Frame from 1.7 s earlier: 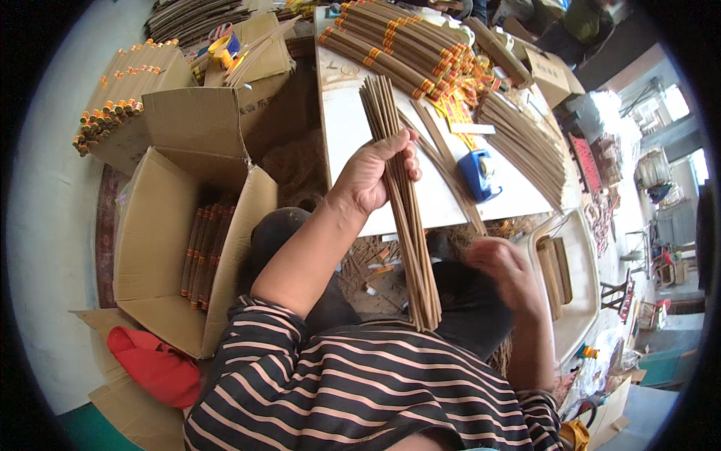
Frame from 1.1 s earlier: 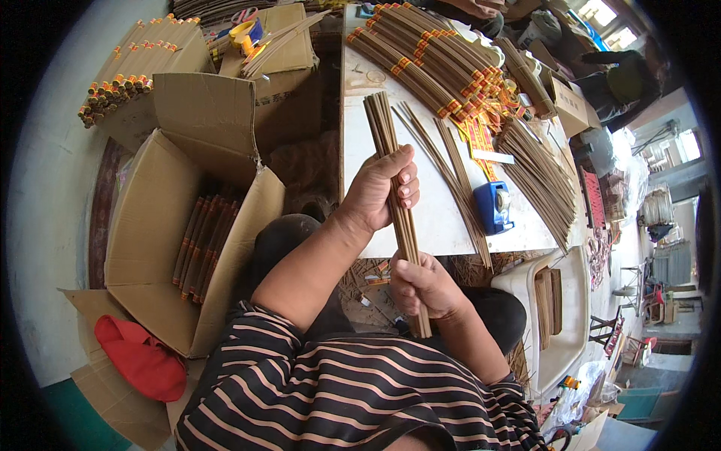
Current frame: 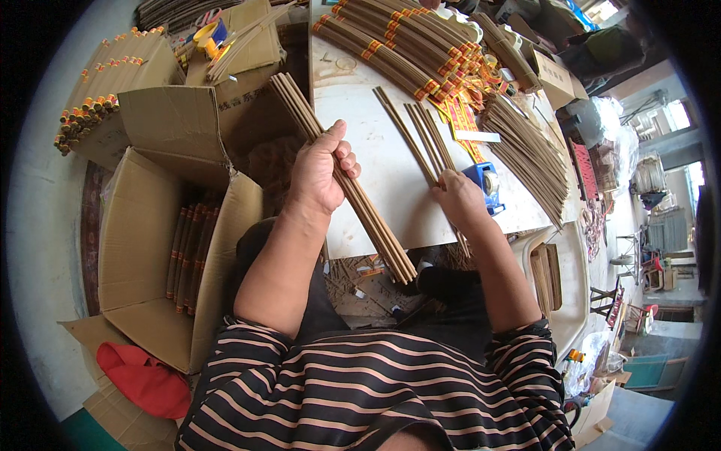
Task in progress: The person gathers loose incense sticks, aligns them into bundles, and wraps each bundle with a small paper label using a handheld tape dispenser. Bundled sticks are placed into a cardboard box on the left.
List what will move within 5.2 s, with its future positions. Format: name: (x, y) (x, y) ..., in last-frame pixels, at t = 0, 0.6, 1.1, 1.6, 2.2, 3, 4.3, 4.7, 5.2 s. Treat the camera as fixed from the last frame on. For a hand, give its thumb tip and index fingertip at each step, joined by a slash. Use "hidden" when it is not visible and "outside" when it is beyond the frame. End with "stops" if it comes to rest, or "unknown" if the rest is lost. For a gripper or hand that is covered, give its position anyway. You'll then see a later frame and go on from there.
thick bundle of brown incense sticks: (345, 179) (357, 187) (357, 188) (356, 189) (364, 177) (426, 124) (391, 198) (372, 197) (366, 190)
small bunch of brown incense sticks: (437, 167) (433, 176) (420, 179) (418, 173) (377, 161) hidden hidden hidden hidden
left hand: (340, 121)/(333, 141) (359, 130)/(348, 149) unknown
right hand: (435, 191)/(445, 187) (430, 194)/(453, 180) (420, 194)/(433, 182) (426, 186)/(433, 181) (379, 176)/(391, 170) (388, 172)/(406, 137) (381, 249)/(389, 238) (365, 244)/(374, 231) (371, 249)/(381, 238)

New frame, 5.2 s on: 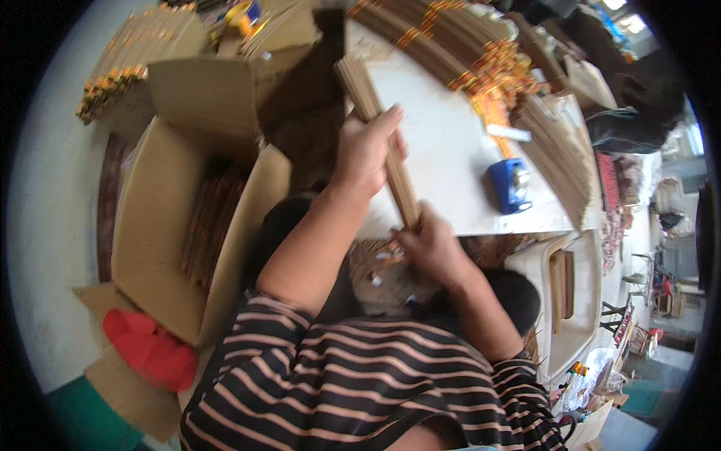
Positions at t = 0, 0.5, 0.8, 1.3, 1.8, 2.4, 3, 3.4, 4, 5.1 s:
thick bundle of brown incense sticks: (395, 171) (388, 174) (386, 180) (395, 199) (394, 200) (398, 181) (397, 183) (394, 168) stops
left hand: (401, 111)/(393, 121) (392, 113)/(383, 122) (393, 119)/(384, 123) (392, 118)/(384, 119) (389, 114)/(382, 117) (398, 120)/(392, 138) (408, 118)/(397, 126) (403, 112)/(394, 118) (398, 117)/(382, 132) (401, 115)/(393, 129)
right hand: (396, 232)/(407, 222) (387, 244)/(396, 237) (393, 240)/(403, 235) (386, 261)/(391, 253) (386, 258)/(390, 251) (399, 236)/(406, 232) (393, 236)/(407, 235) (408, 224)/(423, 224) (420, 216)/(420, 202) (432, 211)/(435, 213)

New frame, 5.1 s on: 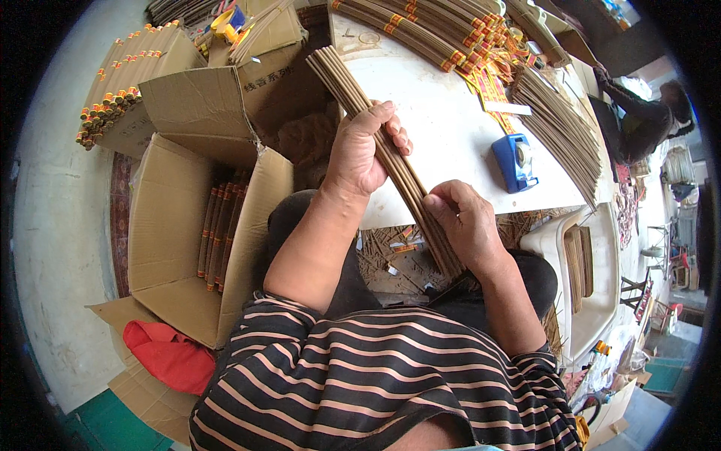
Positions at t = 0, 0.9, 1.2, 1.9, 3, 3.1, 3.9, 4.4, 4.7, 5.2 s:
thick bundle of brown incense sticks: (393, 160) (394, 166) (391, 162) (392, 175) (389, 163) (398, 162) (329, 130) (346, 135) (376, 151) (352, 114)
single brown incense stick: hidden hidden hidden hidden hidden hidden (448, 231) (468, 152) (474, 147) (474, 147)
left hand: (391, 102)/(385, 117) (390, 106)/(379, 114) (392, 102)/(384, 114) (389, 95)/(382, 119) (390, 101)/(379, 115) (410, 113)/(401, 130) (293, 75)/(301, 100) (335, 81)/(328, 97) (375, 90)/(368, 112) (421, 110)/(382, 106)
right hand: (435, 196)/(438, 198) (416, 202)/(418, 193) (398, 215)/(411, 210) (397, 240)/(402, 237) (400, 224)/(409, 216) (402, 218)/(411, 210) (460, 244)/(465, 239) (476, 173)/(487, 171) (376, 218)/(380, 217) (379, 194)/(389, 186)

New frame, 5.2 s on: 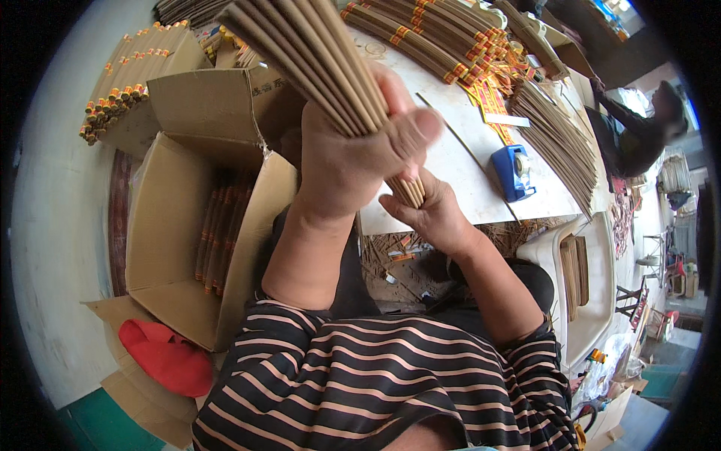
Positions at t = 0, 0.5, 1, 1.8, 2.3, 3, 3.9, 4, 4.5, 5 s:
thick bundle of brown incense sticks: (363, 122) (394, 107) (370, 145) (378, 151) (353, 145) (341, 141) (338, 124) (363, 116) (362, 117) (361, 126)
left hand: (434, 120)/(397, 115) (447, 121)/(427, 129) (372, 99)/(366, 125) (387, 107)/(381, 132) (344, 94)/(346, 119) (329, 89)/(324, 119) (397, 130)/(372, 131) (420, 113)/(394, 128) (385, 97)/(381, 122) (378, 102)/(383, 127)
right hand: (383, 201)/(392, 194) (386, 177)/(392, 170) (406, 227)/(427, 206) (416, 213)/(424, 207) (435, 224)/(439, 215) (485, 188)/(491, 185) (381, 189)/(395, 181) (380, 183)/(393, 175) (377, 196)/(392, 186) (398, 195)/(412, 187)

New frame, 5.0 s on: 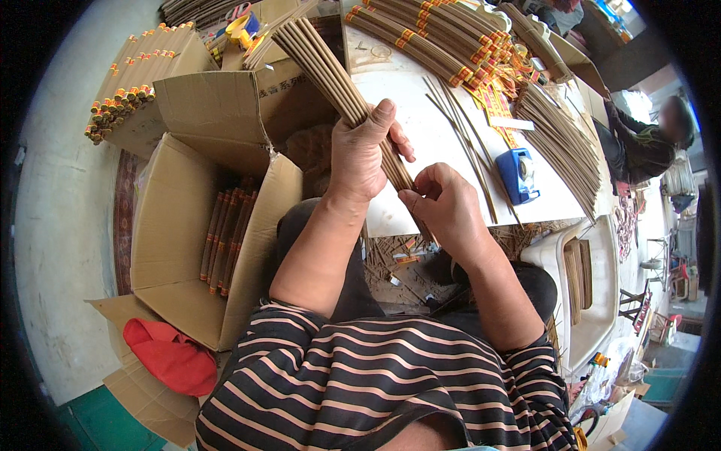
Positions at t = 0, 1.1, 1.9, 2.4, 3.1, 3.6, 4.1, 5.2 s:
thick bundle of brown incense sticks: (368, 129) (341, 139) (373, 154) (387, 92) (375, 92) (446, 65) (413, 93) (400, 163)
left hand: (385, 105)/(390, 129) (322, 87)/(320, 116) (345, 87)/(351, 111) (476, 27)/(422, 64) (440, 45)/(405, 67) (474, 54)/(436, 68) (517, 89)/(475, 94) (398, 111)/(392, 136)
right hand: (405, 197)/(418, 189) (486, 197)/(495, 194) (400, 215)/(417, 212) (377, 186)/(394, 182) (420, 199)/(422, 172) (433, 167)/(426, 135) (409, 164)/(421, 159) (448, 195)/(454, 195)

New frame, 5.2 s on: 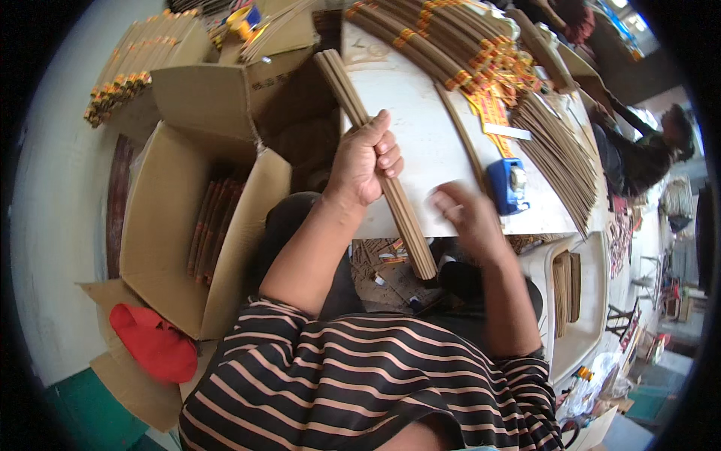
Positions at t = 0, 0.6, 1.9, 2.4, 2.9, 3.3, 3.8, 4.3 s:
thick bundle of brown incense sticks: (382, 166) (379, 170) (376, 165) (373, 125) (449, 112) (452, 128) (428, 199) (435, 168)
left hand: (384, 112)/(376, 137) (361, 109)/(376, 137) (355, 110)/(374, 136) (405, 94)/(386, 111) (461, 131)/(448, 129) (502, 159)/(477, 156) outside/(432, 3) (515, 130)/(483, 143)
right hand: (431, 200)/(439, 200) (478, 180)/(483, 177) (407, 224)/(400, 192) (447, 217)/(447, 194) (465, 229)/(466, 214) (410, 228)/(416, 214) (396, 252)/(410, 253) (407, 234)/(418, 232)

